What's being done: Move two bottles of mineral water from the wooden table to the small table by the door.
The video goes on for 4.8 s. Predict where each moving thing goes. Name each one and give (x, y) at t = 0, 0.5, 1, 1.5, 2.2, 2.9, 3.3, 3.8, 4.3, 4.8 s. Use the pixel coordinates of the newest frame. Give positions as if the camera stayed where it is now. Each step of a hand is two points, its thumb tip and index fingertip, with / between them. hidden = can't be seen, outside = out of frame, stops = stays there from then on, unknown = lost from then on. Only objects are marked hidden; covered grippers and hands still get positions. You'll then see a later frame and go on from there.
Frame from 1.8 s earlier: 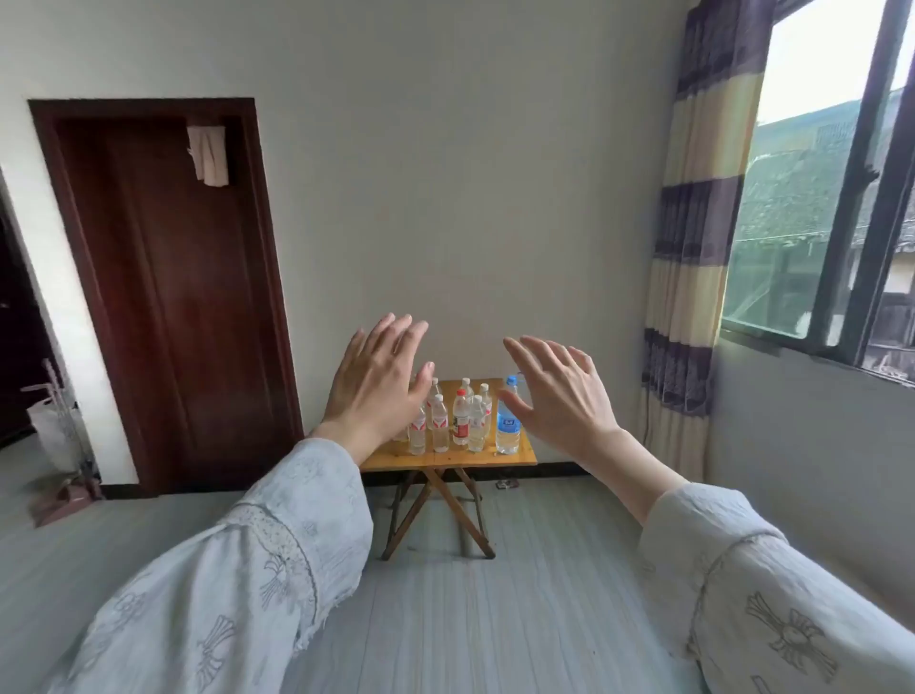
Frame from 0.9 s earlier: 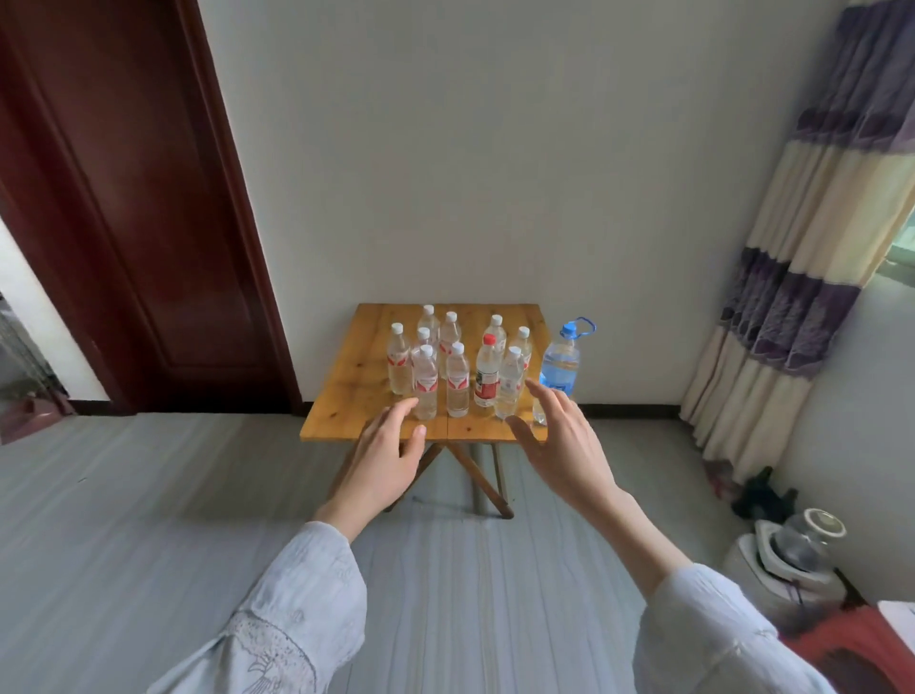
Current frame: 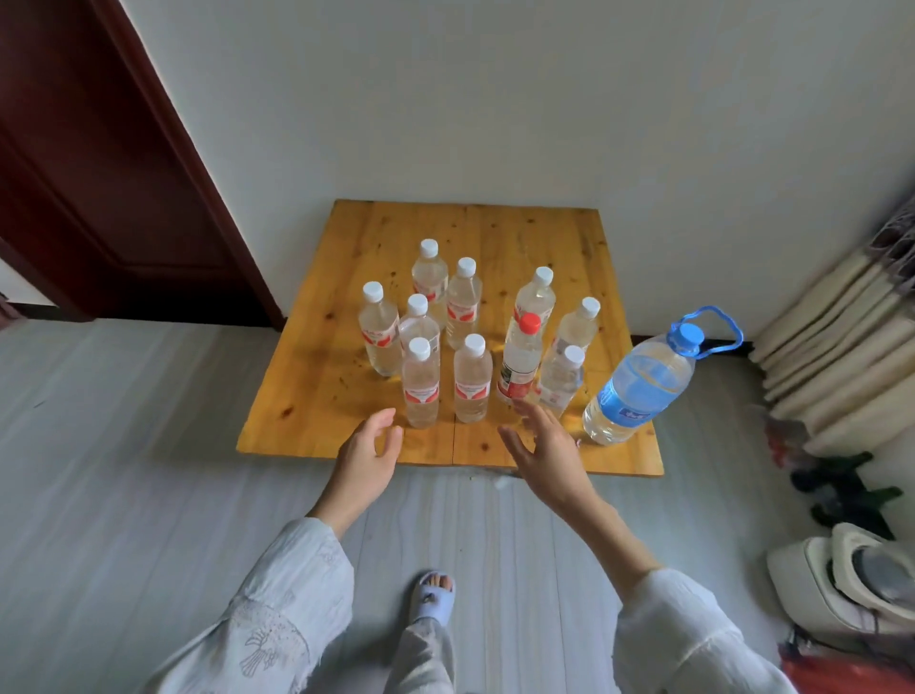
white-capped water bottle with red and white label: (420, 385) (428, 386) (436, 397) (586, 568) hidden hidden hidden hidden hidden hidden
white-capped water bottle with red and white label: (472, 379) (472, 383) (488, 403) (671, 690) hidden hidden hidden hidden hidden hidden
left hand: (398, 426)/(395, 405) (435, 361)/(430, 343) (446, 347)/(447, 337) (668, 552)/(656, 537) unknown
right hand: (499, 424)/(514, 392) (462, 357)/(477, 348) (495, 364)/(505, 356) outside unknown

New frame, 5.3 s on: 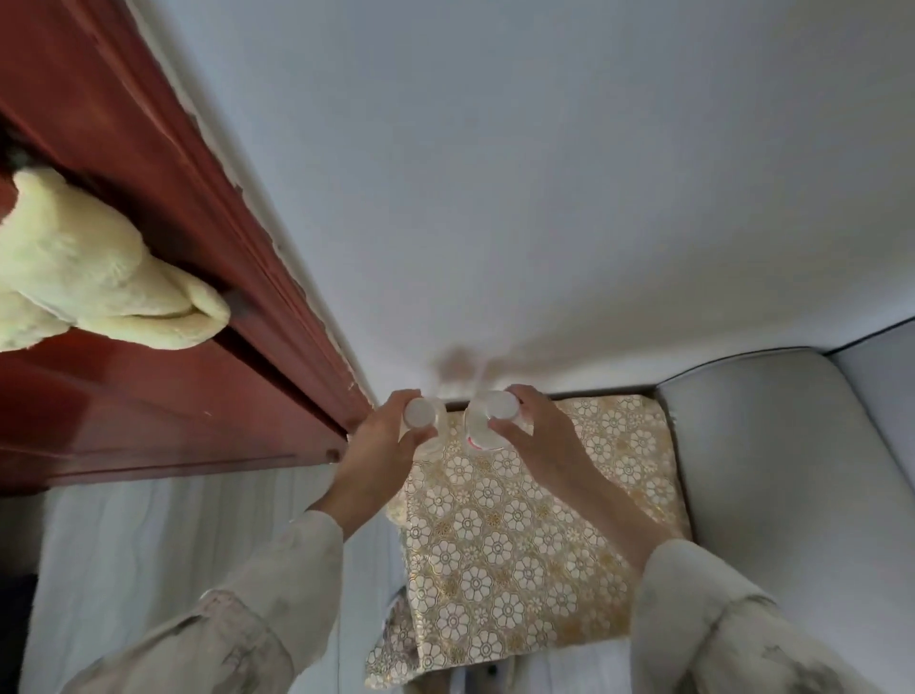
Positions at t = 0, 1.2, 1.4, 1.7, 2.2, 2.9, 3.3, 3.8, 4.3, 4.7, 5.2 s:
white-capped water bottle with red and white label: (426, 426) (435, 400) stops
white-capped water bottle with red and white label: (489, 421) (481, 390) stops
left hand: (430, 421)/(421, 392) (306, 681)/(321, 649) outside unknown
right hand: (488, 416)/(497, 391) (454, 618)/(449, 569) outside unknown

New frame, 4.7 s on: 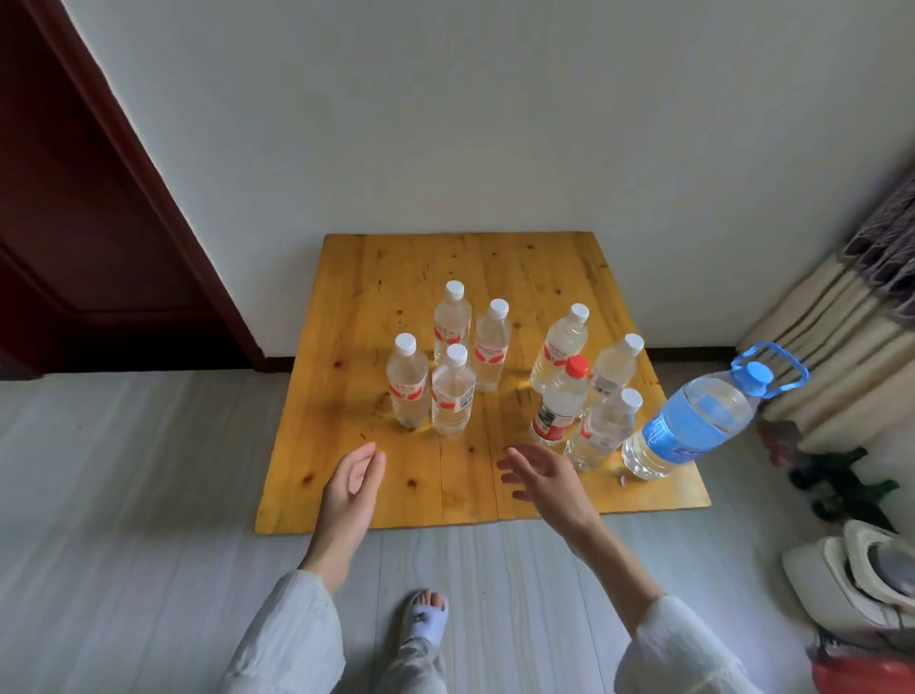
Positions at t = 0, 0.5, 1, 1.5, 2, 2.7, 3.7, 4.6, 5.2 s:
white-capped water bottle with red and white label: (409, 382) (409, 378) (422, 404) (605, 565) outside hidden hidden hidden hidden
white-capped water bottle with red and white label: (452, 391) (452, 390) (475, 417) (674, 683) hidden hidden hidden hidden hidden
left hand: (383, 455)/(384, 440) (415, 358)/(409, 338) (429, 370)/(429, 358) (672, 539)/(665, 519) unknown
right hand: (507, 447)/(500, 448) (443, 361)/(460, 351) (481, 379)/(492, 372) (738, 678)/(757, 668) unknown

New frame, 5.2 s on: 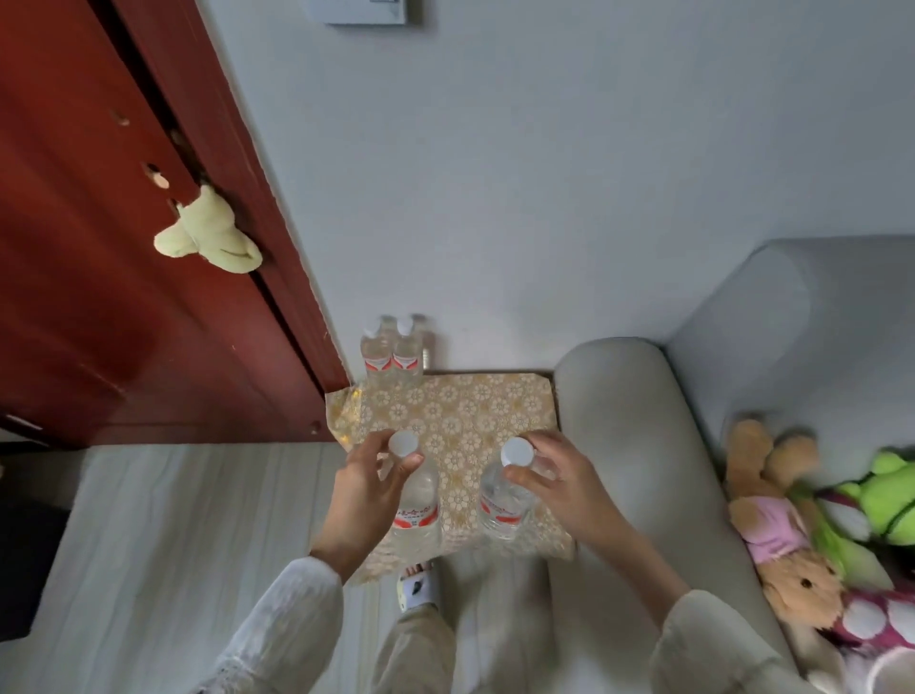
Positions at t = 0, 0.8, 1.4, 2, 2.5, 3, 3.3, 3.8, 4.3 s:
white-capped water bottle with red and white label: (413, 498) (444, 357) (442, 343) (438, 349) (438, 349) hidden hidden hidden hidden
white-capped water bottle with red and white label: (508, 491) (475, 364) (468, 347) (469, 349) (469, 349) hidden hidden hidden hidden
left hand: (419, 450)/(408, 436) (448, 339)/(439, 331) (445, 328)/(434, 318) (414, 421)/(408, 422) outside unknown
right hand: (500, 470)/(503, 449) (468, 350)/(468, 339) (468, 332)/(468, 318) (455, 382)/(456, 372) outside/(282, 690) unknown

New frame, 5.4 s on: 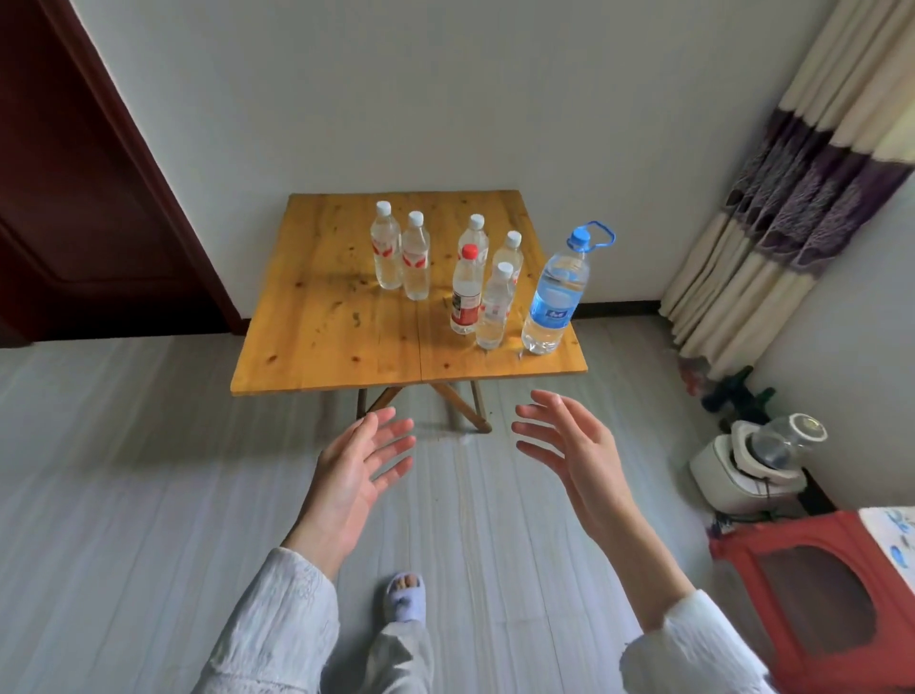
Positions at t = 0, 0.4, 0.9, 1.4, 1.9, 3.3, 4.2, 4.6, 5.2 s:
red-capped water bottle: (466, 291) (466, 291) (466, 291) (473, 286) (468, 287) outside hidden hidden hidden
small white-capped water bottle with pale label: (495, 306) (495, 306) (495, 306) (497, 300) (500, 287) hidden hidden hidden hidden
left hand: (377, 415)/(397, 410) (394, 280)/(408, 282) (457, 264)/(456, 262) (483, 256)/(480, 248) (479, 239)/(481, 248) unknown
right hand: (549, 396)/(527, 394) (512, 281)/(500, 287) (509, 272)/(519, 269) (495, 274)/(501, 267) (503, 256)/(510, 255) unknown

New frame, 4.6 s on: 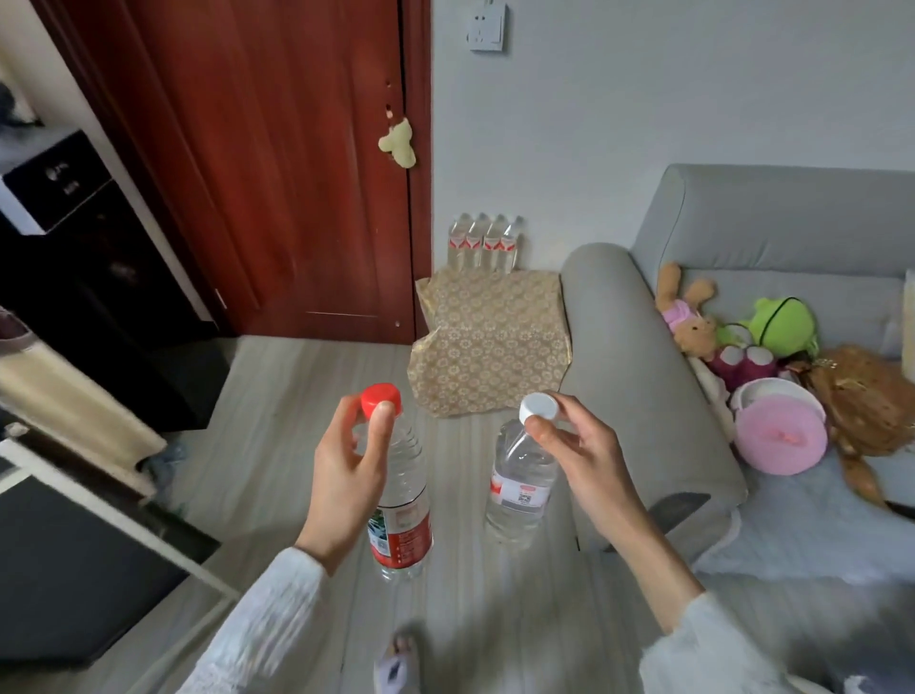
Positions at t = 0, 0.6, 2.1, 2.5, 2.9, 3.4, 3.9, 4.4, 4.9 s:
red-capped water bottle: (395, 485) (410, 243) (525, 221) (530, 236) (528, 239) (525, 242) (525, 242) hidden hidden
small white-capped water bottle with pale label: (522, 472) (484, 236) (547, 198) (550, 212) (550, 208) (544, 195) (528, 179) hidden hidden
left hand: (384, 403)/(397, 406) (419, 188)/(425, 196) (528, 205)/(528, 203) (534, 222)/(530, 221) (532, 224)/(525, 222) (524, 215)/(511, 212) (418, 250)/(412, 257) (342, 362)/(336, 364) (429, 524)/(409, 528)
right hand: (524, 419)/(522, 402) (496, 223)/(497, 207) (545, 211)/(548, 209) (545, 228)/(544, 226) (543, 225)/(543, 221) (537, 209)/(543, 209) (443, 226)/(437, 230) (318, 290)/(309, 290) (302, 462)/(291, 481)

